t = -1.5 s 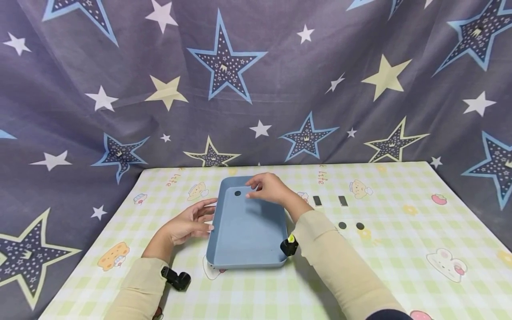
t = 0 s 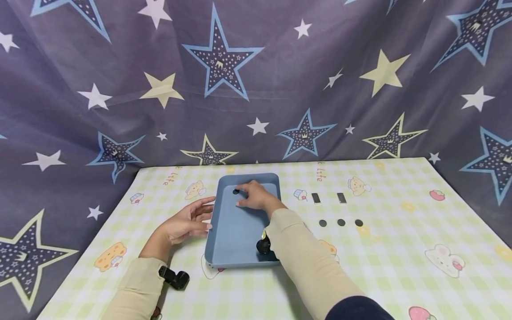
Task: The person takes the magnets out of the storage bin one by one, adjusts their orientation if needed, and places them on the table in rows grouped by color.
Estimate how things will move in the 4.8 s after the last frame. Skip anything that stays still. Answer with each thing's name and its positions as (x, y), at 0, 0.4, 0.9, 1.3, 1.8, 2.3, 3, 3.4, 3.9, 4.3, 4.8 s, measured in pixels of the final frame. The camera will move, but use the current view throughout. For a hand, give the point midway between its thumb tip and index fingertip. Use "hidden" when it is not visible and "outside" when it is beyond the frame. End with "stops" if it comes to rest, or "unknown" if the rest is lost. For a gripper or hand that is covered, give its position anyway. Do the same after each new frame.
round black magnet: (236, 191) (236, 191) (240, 199) (241, 198) (239, 197) (239, 193) (243, 190) (247, 193) (252, 195) (258, 196) (265, 196)
right hand: (230, 195) (230, 195) (234, 200) (234, 200) (233, 197) (232, 194) (236, 191) (240, 193) (244, 196) (250, 196) (258, 197)

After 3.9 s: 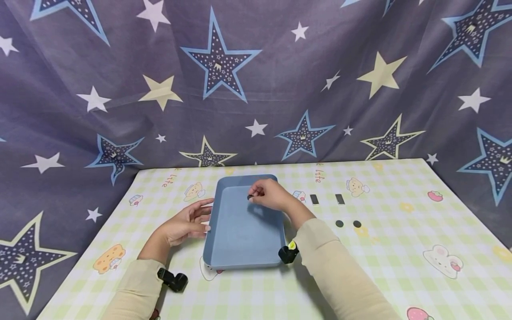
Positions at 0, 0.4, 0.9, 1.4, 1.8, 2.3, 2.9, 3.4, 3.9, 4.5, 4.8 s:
round black magnet: (250, 196) (256, 197) (264, 198) (271, 199) (277, 202) (285, 204) (297, 206) (311, 207) (323, 208) (339, 210) (344, 211)
right hand: (243, 197) (248, 198) (256, 199) (264, 201) (269, 203) (277, 205) (289, 206) (303, 208) (316, 209) (330, 211) (335, 211)

